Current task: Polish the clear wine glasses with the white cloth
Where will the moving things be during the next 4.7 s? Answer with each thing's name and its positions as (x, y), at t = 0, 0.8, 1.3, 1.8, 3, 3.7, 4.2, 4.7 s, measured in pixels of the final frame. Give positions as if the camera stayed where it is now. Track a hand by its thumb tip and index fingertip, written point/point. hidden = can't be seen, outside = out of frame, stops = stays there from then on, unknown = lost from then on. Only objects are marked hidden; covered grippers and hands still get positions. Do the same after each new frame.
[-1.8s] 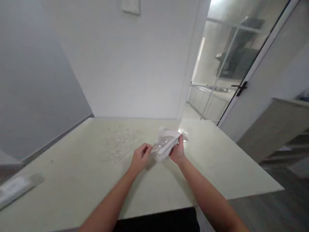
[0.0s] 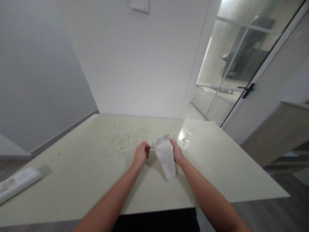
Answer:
white cloth: (166, 157) (172, 167) (172, 164) (170, 166) (167, 165) (166, 165) (167, 164) (166, 162)
right hand: (170, 139)/(164, 140) (164, 153)/(163, 151) (165, 147)/(165, 147) (162, 152)/(161, 151) (161, 150)/(160, 151) (162, 150)/(160, 150) (163, 149)/(161, 148) (164, 147)/(162, 147)

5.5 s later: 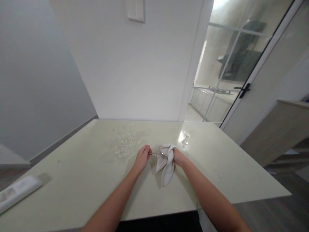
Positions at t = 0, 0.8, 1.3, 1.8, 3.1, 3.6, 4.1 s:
white cloth: (167, 165) (169, 167) (168, 167) (169, 167) (171, 170) (171, 155) hidden
clear wine glass: (162, 153) (162, 155) (162, 155) (162, 155) (164, 156) (162, 145) (166, 146)
left hand: (150, 146)/(151, 154) (150, 146)/(151, 154) (150, 146)/(151, 154) (150, 146)/(151, 154) (150, 146)/(152, 154) (147, 144)/(150, 151) (164, 157)/(165, 160)
right hand: (163, 152)/(161, 151) (162, 154)/(160, 153) (162, 154)/(160, 153) (162, 154)/(160, 154) (164, 155)/(162, 154) (164, 144)/(163, 147) unknown

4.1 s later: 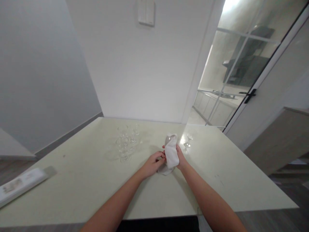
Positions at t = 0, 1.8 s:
clear wine glass: (168, 148) (159, 152)
left hand: (166, 158)/(167, 161) (161, 152)/(158, 144)

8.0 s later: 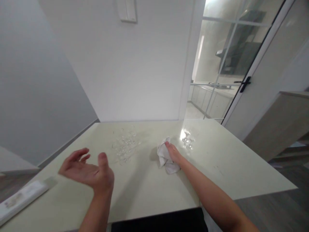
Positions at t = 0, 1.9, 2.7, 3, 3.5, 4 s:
clear wine glass: (121, 152) (158, 149) (163, 149) (162, 145) (161, 150) (161, 152)
right hand: (166, 142)/(162, 149) (174, 139)/(162, 145) (170, 140)/(165, 141) (165, 144)/(165, 143) (161, 152)/(164, 145) (169, 141)/(164, 144)

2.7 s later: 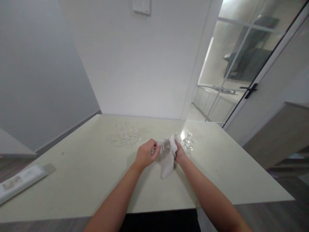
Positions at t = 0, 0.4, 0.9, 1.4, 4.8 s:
white cloth: (168, 157) (168, 156) (165, 155) (168, 161) (168, 149)
left hand: (160, 148)/(158, 147) (155, 142)/(155, 144) (149, 138)/(153, 146) (161, 150)/(159, 151) (164, 150)/(166, 147)
right hand: (171, 139)/(166, 140) (166, 143)/(166, 142) (161, 150)/(164, 143) (170, 140)/(165, 143) (168, 143)/(166, 141)

